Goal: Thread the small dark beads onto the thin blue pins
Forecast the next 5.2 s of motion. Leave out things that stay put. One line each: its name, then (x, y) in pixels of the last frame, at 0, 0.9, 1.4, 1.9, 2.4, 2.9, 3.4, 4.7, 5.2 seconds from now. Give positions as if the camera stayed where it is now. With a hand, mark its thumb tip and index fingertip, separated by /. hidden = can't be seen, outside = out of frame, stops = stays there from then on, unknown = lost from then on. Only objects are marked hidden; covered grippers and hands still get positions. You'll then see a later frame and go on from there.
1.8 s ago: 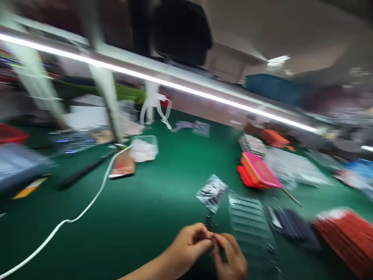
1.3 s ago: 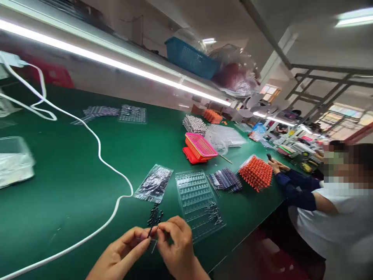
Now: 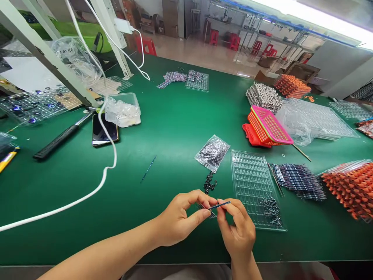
thin blue pin with dark beads: (217, 206) (216, 202) (214, 196) (216, 202) (214, 198) (215, 197) (216, 199) (213, 197) (211, 196)
left hand: (209, 212)/(209, 214) (209, 209)/(208, 210) (210, 206)/(208, 205) (212, 211)/(208, 211) (210, 206)/(207, 206) (210, 206)/(207, 206) (211, 208)/(208, 208) (215, 206)/(209, 204) (216, 218)/(210, 204)

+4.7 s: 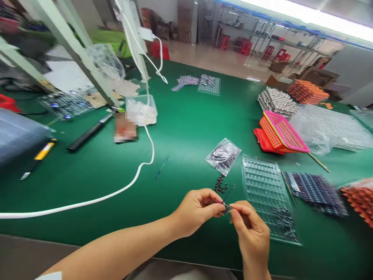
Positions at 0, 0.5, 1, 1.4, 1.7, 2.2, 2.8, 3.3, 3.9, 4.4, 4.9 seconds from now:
left hand: (230, 208)/(222, 206) (231, 220)/(223, 206) (230, 222)/(222, 208) (228, 210)/(221, 207) (227, 211)/(222, 211) (226, 208)/(222, 207) (226, 208)/(222, 210) (226, 209)/(223, 211) (225, 208)/(223, 211) (225, 210)/(221, 212) (226, 220)/(220, 214)

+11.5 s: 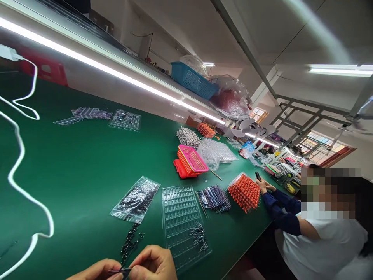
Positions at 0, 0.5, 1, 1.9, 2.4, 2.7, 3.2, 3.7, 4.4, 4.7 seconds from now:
thin blue pin with dark beads: (121, 271) outside (126, 251) (121, 229) (123, 232) (123, 234) (123, 237) (136, 257) (135, 263) (136, 265)
right hand: (130, 273)/(132, 270) outside (205, 226)/(202, 226) (134, 266)/(124, 273) (133, 271)/(123, 271) (128, 272)/(122, 274) (135, 262)/(128, 271) (138, 261)/(134, 264) (140, 264)/(138, 266) (141, 262)/(139, 263)

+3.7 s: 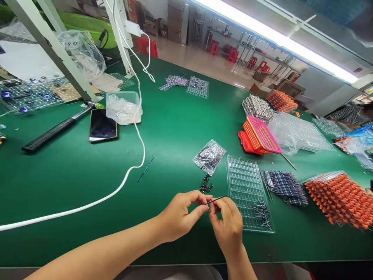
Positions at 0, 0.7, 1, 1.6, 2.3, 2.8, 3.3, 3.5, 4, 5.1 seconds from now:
thin blue pin with dark beads: (214, 201) (215, 205) (216, 206) (217, 207) (213, 200) (215, 200) (214, 198) (214, 198) (215, 201) (211, 192)
left hand: (208, 207)/(209, 211) (209, 209)/(208, 211) (209, 210)/(210, 213) (208, 211)/(210, 213) (209, 209)/(207, 209) (208, 208)/(206, 210) (207, 207)/(205, 208) (207, 207)/(205, 208) (208, 208)/(207, 209) (212, 204)/(207, 203)

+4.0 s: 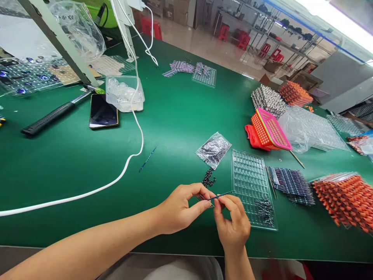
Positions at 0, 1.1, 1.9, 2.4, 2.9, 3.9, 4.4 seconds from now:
thin blue pin with dark beads: (219, 197) (214, 186) (214, 188) (215, 187) (216, 191) stops
right hand: (219, 202)/(218, 199) (219, 205)/(217, 204) (219, 206)/(217, 204) (218, 205)/(216, 205) (216, 209)/(215, 208) stops

